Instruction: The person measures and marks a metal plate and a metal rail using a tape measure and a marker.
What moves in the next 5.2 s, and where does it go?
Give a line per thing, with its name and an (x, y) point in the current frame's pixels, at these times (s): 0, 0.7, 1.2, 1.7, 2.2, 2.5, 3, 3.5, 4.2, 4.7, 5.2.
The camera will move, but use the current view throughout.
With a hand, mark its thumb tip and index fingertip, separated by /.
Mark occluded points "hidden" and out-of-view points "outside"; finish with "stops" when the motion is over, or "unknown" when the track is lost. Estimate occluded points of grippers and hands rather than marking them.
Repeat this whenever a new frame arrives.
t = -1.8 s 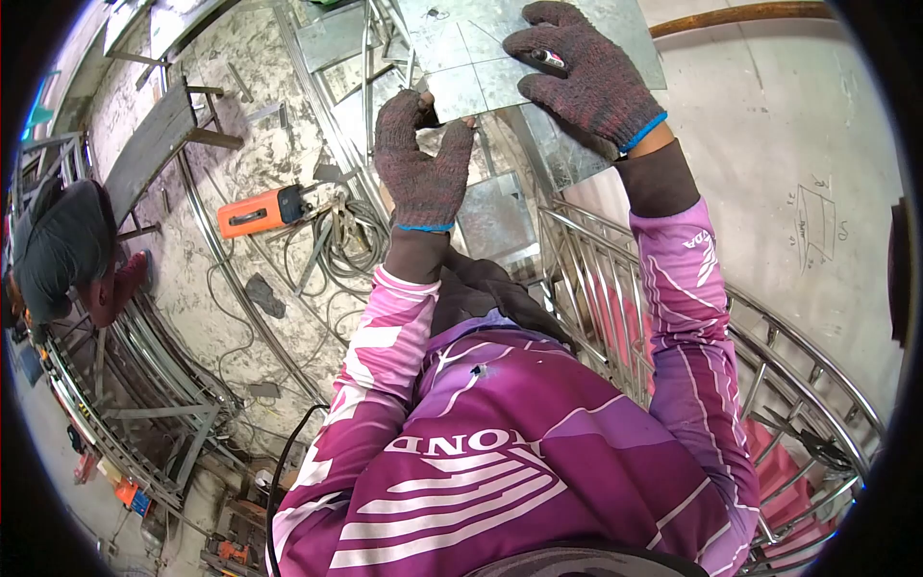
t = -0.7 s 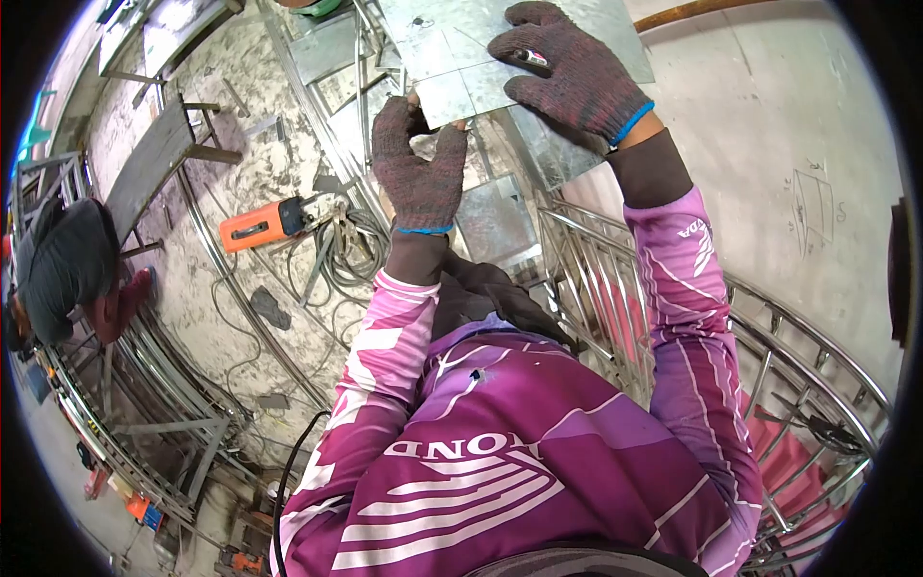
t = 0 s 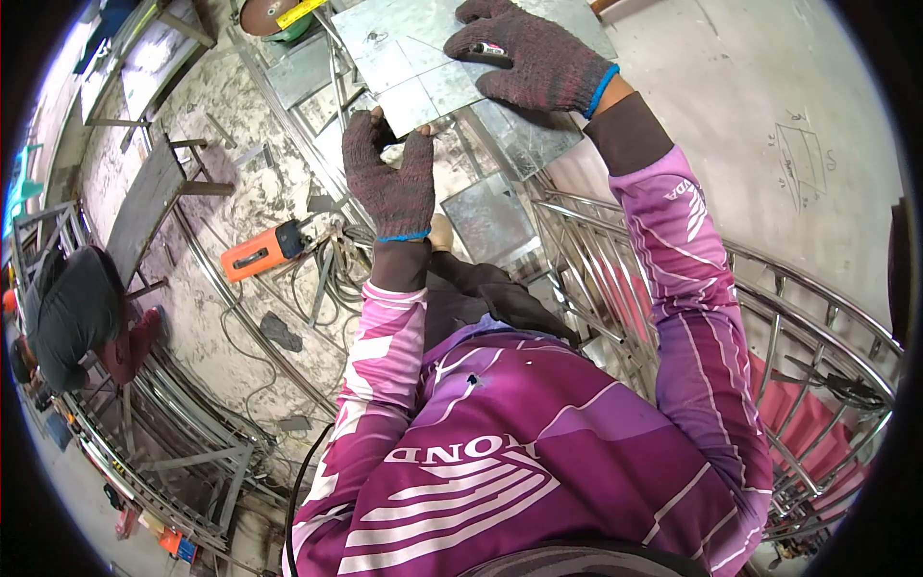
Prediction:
white marker pen: (490, 49) (493, 51) (495, 50) (495, 48) (488, 53) (482, 58) (477, 61) (477, 62) (489, 56) stops
right hand: (481, 76)/(454, 45) (485, 80)/(456, 48) (482, 84)/(456, 49) (482, 85)/(454, 49) (481, 96)/(449, 43) (470, 106)/(451, 41) (465, 109)/(448, 47) (465, 108)/(450, 46) (488, 89)/(451, 43) (484, 89)/(452, 44) (489, 76)/(451, 45)

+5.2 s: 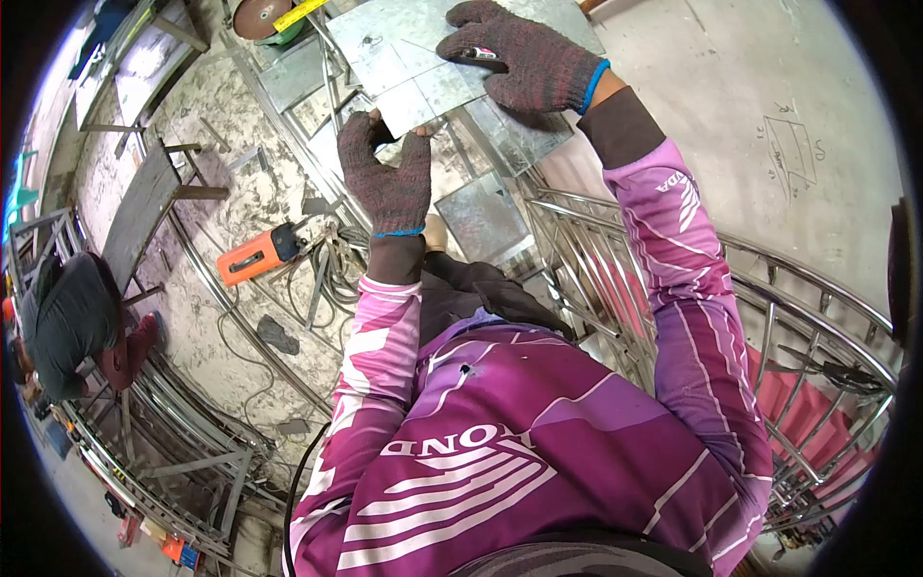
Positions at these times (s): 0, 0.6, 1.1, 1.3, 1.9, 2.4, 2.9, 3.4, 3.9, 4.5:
white marker pen: (483, 53) (481, 55) (483, 56) (483, 56) (483, 55) outside (625, 200) (610, 295) (686, 242) (553, 15)
right hand: (482, 75)/(444, 46) (476, 78)/(444, 47) (474, 81)/(447, 49) (472, 83)/(446, 49) (478, 81)/(446, 50) outside (596, 220)/(564, 222) (579, 315)/(563, 315) (699, 259)/(676, 266) (529, 14)/outside

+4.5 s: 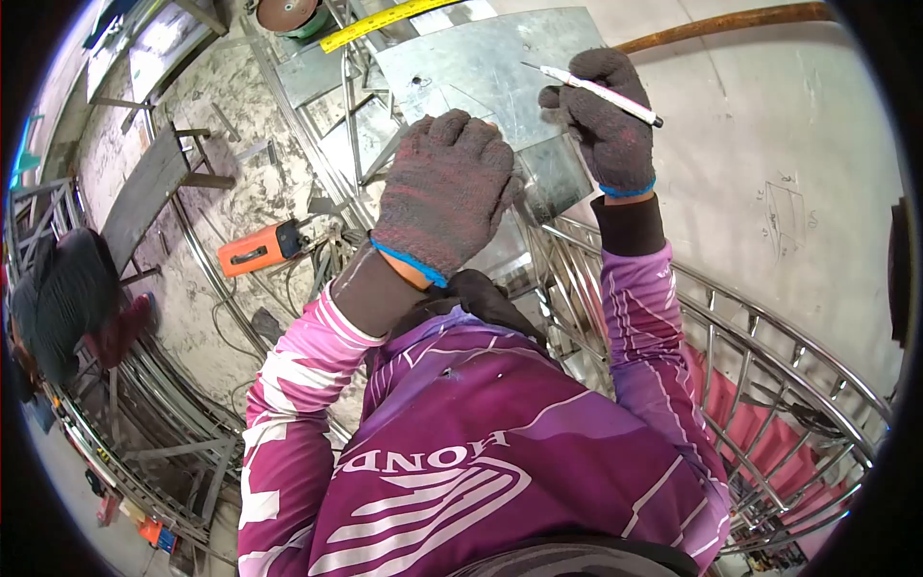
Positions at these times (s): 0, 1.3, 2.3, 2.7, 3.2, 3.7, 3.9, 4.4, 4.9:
large rectangular metal plate: (498, 72) (498, 72) (511, 102) (515, 100) (521, 93) (519, 100) (521, 87) stops
small tapered metal template: hidden hidden (463, 165) (444, 124) (446, 90) (444, 97) (444, 82) (456, 63) (458, 64)
white marker pen: (601, 94) (650, 201) (639, 114) (631, 164) (620, 179) (640, 166) (640, 169) (633, 188) (641, 181)
yellow measuring ruler: (395, 14) (395, 14) outside outside outside outside stops
left hand: (504, 181)/(501, 139) (329, 54)/(346, 22) outside outside outside (385, 63)/(390, 37) (389, 60)/(396, 71) (404, 43)/(405, 50) (398, 62)/(407, 45)
right hand: (580, 90)/(578, 68) (634, 189)/(637, 173) (617, 99)/(627, 98) (612, 148)/(625, 147) (605, 160)/(620, 161) (625, 148)/(629, 145) (622, 146)/(619, 144) (611, 162)/(610, 161) (621, 158)/(629, 155)

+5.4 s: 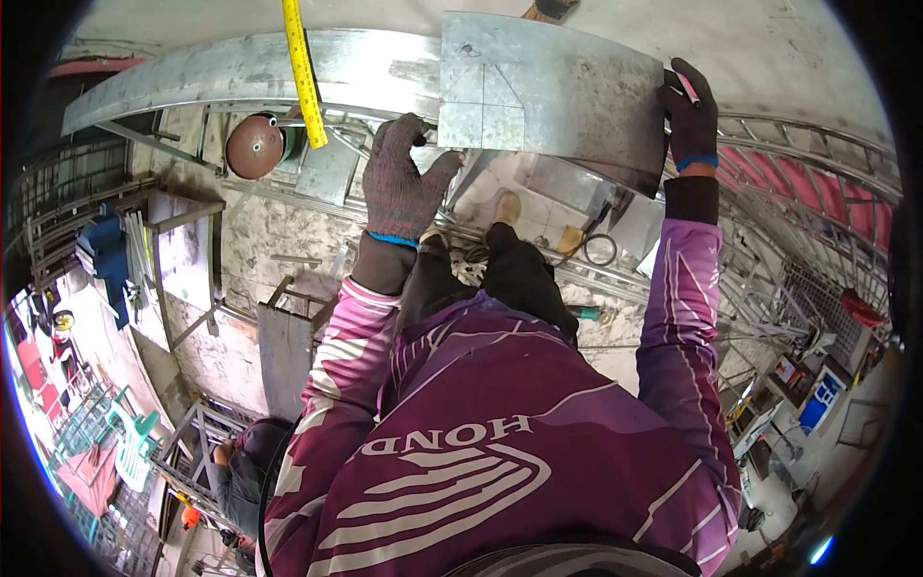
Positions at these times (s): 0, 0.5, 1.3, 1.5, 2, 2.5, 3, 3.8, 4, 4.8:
large rectangular metal plate: (554, 87) (561, 92) stops
small tapered metal template: (482, 108) (487, 103) (497, 99) stops
white marker pen: (687, 87) (694, 106) (597, 121) (555, 100) (546, 107) (546, 107) (539, 107) (486, 20) stops
left hand: (455, 159)/(425, 128) (460, 145)/(433, 119) (465, 138)/(448, 106) (466, 134)/(448, 107) (474, 135)/(454, 114) (492, 156)/(515, 118) (499, 164)/(510, 117) (508, 163)/(511, 113) stops
right hand: (663, 90)/(671, 63) (670, 107)/(684, 80) (588, 105)/(581, 75) (550, 107)/(531, 81) (548, 114)/(525, 86) (550, 121)/(525, 90) (541, 119)/(518, 88) (472, 28)/(471, 38) (467, 32)/(467, 42) (461, 40)/(463, 46)

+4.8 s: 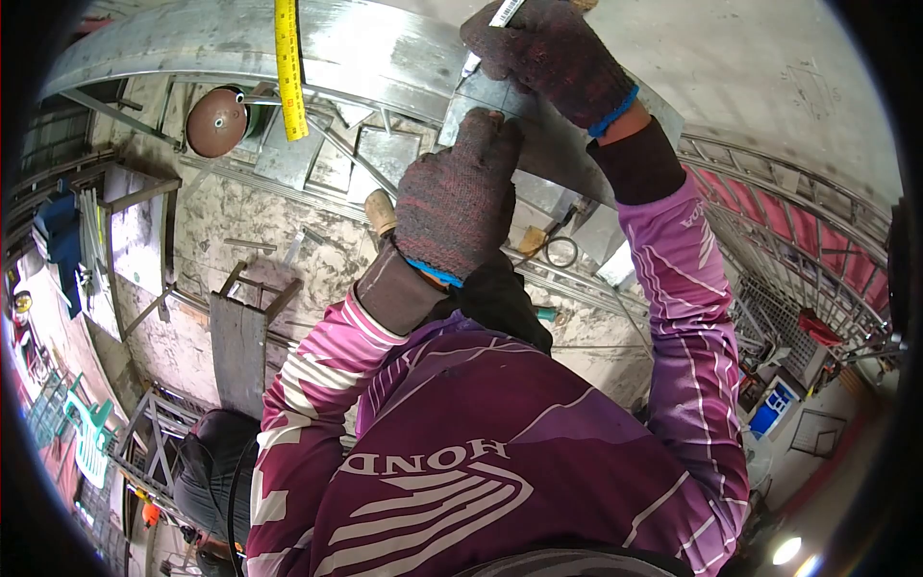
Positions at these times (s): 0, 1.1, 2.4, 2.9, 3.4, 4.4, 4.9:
white marker pen: (496, 23) (537, 13) (580, 42) (594, 53) (620, 70) (602, 107) (606, 137)
right hand: (471, 38)/(467, 44) (524, 28)/(518, 28) (552, 55)/(547, 39) (569, 65)/(559, 48) (591, 83)/(587, 63) (577, 114)/(574, 88) (584, 142)/(581, 116)

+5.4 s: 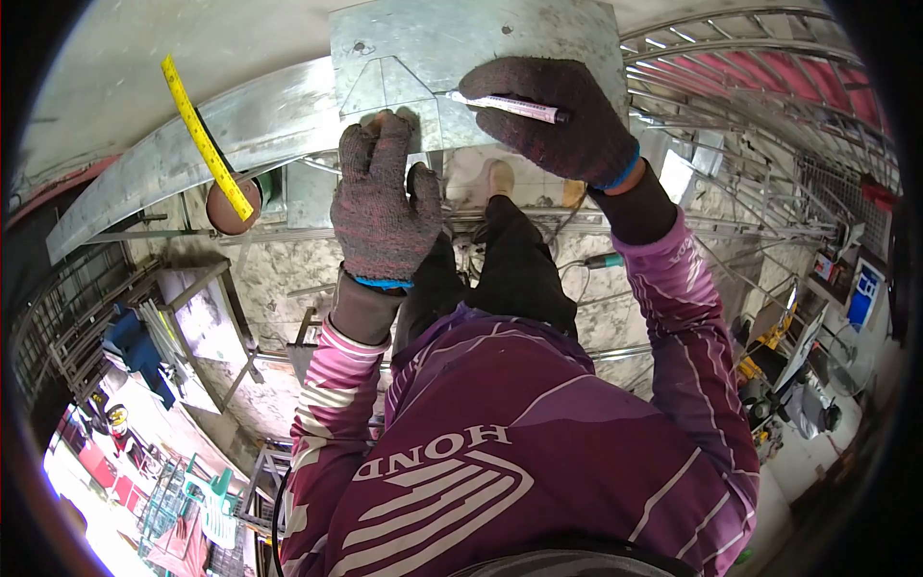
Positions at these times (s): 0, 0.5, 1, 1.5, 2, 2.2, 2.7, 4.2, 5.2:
small tapered metal template: (387, 105) (387, 105) (387, 105) (387, 105) (387, 105) (387, 105) (387, 105) (378, 124) (352, 230)
white marker pen: (509, 105) (510, 113) (517, 123) (514, 142) (519, 220) (544, 210) (541, 239) (608, 35) (598, 44)
left hand: (415, 165)/(407, 113) (414, 165)/(405, 112) (417, 167)/(408, 115) (420, 167)/(411, 114) (421, 168)/(414, 113) (421, 170)/(413, 117) (350, 220)/(351, 199) (384, 161)/(419, 163) (360, 264)/(373, 272)
right hand: (484, 123)/(471, 95) (488, 127)/(475, 99) (494, 134)/(483, 104) (489, 150)/(479, 117) (493, 213)/(486, 193) (517, 222)/(514, 199) (521, 238)/(512, 221) (586, 46)/(565, 30) (574, 57)/(557, 42)

